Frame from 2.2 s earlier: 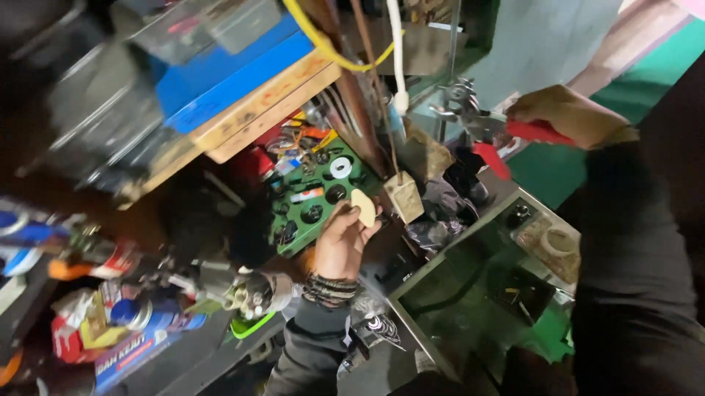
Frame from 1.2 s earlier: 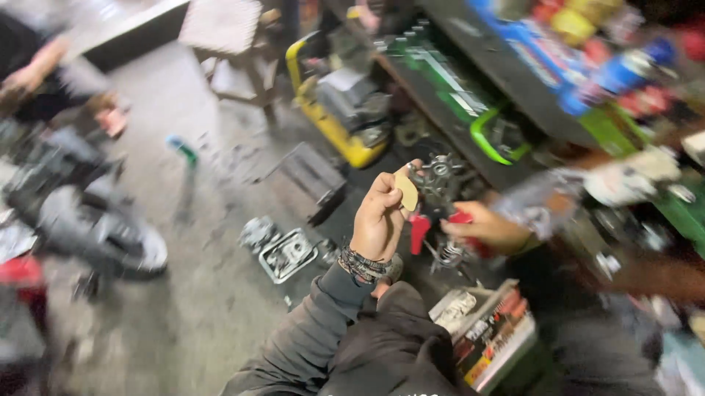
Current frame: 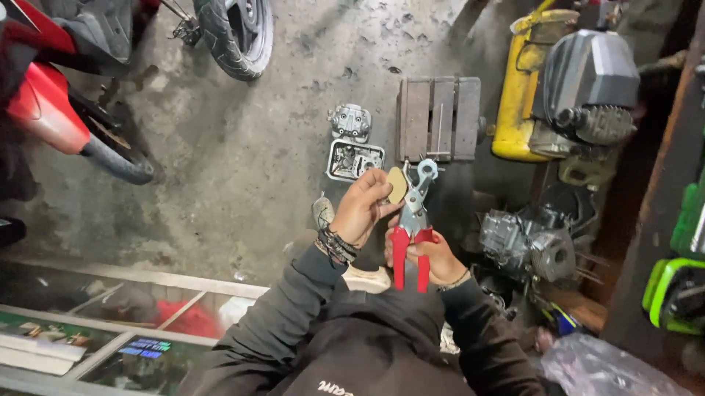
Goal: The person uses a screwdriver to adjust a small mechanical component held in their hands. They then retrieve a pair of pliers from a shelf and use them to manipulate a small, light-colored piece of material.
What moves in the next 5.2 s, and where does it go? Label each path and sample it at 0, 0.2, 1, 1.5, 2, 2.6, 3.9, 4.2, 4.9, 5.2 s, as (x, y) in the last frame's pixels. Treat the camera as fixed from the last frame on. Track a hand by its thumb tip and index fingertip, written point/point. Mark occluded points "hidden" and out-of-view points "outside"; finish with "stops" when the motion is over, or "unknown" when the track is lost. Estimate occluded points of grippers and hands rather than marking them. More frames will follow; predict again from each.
red-handled rotary punch pliers: (413, 218) (401, 203) (388, 165) (380, 180) (381, 210) (377, 212) (378, 212) (376, 201) (376, 205) (374, 207)
small tan oval gasket piece: (397, 185) (382, 173) (376, 158) (381, 174) (382, 204) (379, 205) (374, 205) (370, 195) (354, 179) (352, 182)
left hand: (391, 184)/(389, 184) (377, 171)/(377, 171) (372, 157)/(372, 155) (376, 173)/(376, 172) (377, 203)/(377, 204) (374, 205)/(373, 206) (371, 203)/(372, 203) (368, 195)/(368, 195) (348, 178)/(347, 174) (349, 180)/(349, 176)
right hand: (395, 249)/(393, 228) (390, 230)/(386, 209) (383, 185)/(383, 173) (395, 178)/(401, 172) (390, 201)/(402, 189) (389, 202)/(396, 189) (389, 204)/(395, 189) (392, 201)/(372, 200) (379, 232)/(368, 205) (379, 229)/(366, 212)

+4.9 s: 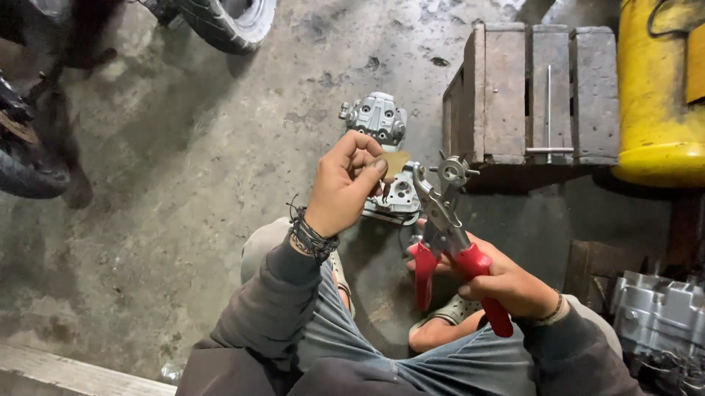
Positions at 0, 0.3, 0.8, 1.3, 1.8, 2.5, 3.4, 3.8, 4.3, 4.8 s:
red-handled rotary punch pliers: (447, 229) (444, 233) (440, 232) (445, 230) (444, 231) (440, 233) (463, 232) (458, 230) (444, 231) (440, 234)
left hand: (381, 161)/(379, 153) (387, 161)/(387, 152) (389, 164)/(392, 154) (389, 165)/(393, 155) (392, 167)/(396, 156) (386, 167)/(392, 158) (374, 156)/(375, 144) (375, 155)/(376, 141) (381, 163)/(384, 155) (395, 171)/(399, 160)
right hand: (460, 299)/(425, 230) (459, 292)/(424, 245) (453, 294)/(417, 244) (457, 295)/(420, 234) (453, 295)/(419, 247) (450, 290)/(421, 247) (490, 293)/(434, 235) (477, 284)/(431, 229) (457, 288)/(423, 221) (454, 287)/(418, 236)

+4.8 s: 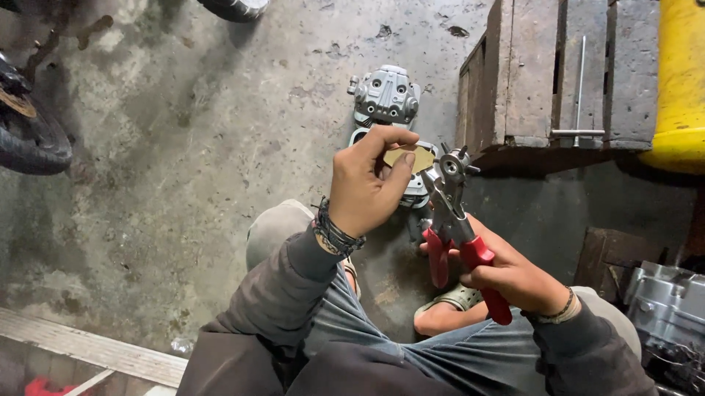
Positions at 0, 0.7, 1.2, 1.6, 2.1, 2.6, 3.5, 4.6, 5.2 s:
red-handled rotary punch pliers: (454, 222) (454, 223) (453, 222) (453, 221) (456, 219) (457, 218) (457, 221) (476, 208) (467, 211)
small tan oval gasket piece: (411, 158) (409, 158) (408, 159) (407, 158) (405, 155) (406, 154) (410, 157) (471, 129) (449, 140)
left hand: (408, 154)/(413, 142) (409, 154)/(414, 142) (406, 155)/(412, 139) (405, 152)/(413, 137) (403, 150)/(410, 137) (413, 161)/(401, 125) (427, 170)/(428, 141) (489, 249)/(479, 208) (492, 257)/(471, 210)
right hand: (468, 279)/(430, 224) (466, 272)/(432, 227) (458, 271)/(433, 226) (459, 272)/(435, 228) (460, 269)/(438, 224) (460, 273)/(441, 223) (449, 267)/(442, 250) (445, 250)/(442, 238) (448, 243)/(436, 226)

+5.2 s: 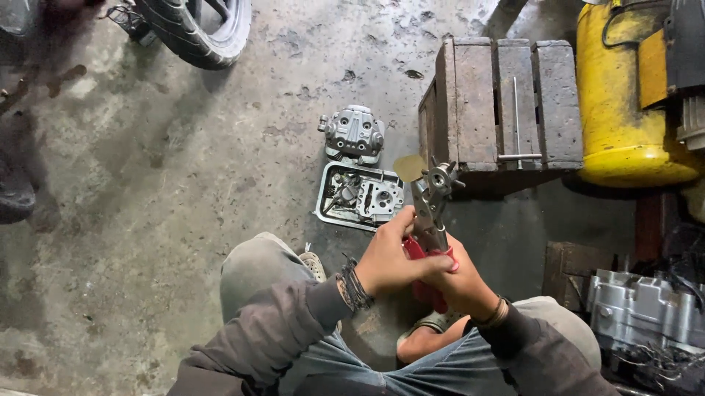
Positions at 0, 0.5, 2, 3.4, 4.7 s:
red-handled rotary punch pliers: (431, 229) (427, 235) (411, 240) (408, 246) (420, 243)
small tan oval gasket piece: (410, 167) (404, 177) (375, 179) (380, 177) (388, 188)
left hand: (455, 268)/(435, 228) (462, 299)/(426, 222) (377, 182)/(376, 181) (377, 181)/(372, 184) (385, 197)/(380, 193)
right hand: (417, 260)/(405, 245) (403, 273)/(394, 259) (404, 293)/(384, 237) (415, 308)/(402, 272) (430, 284)/(401, 237)

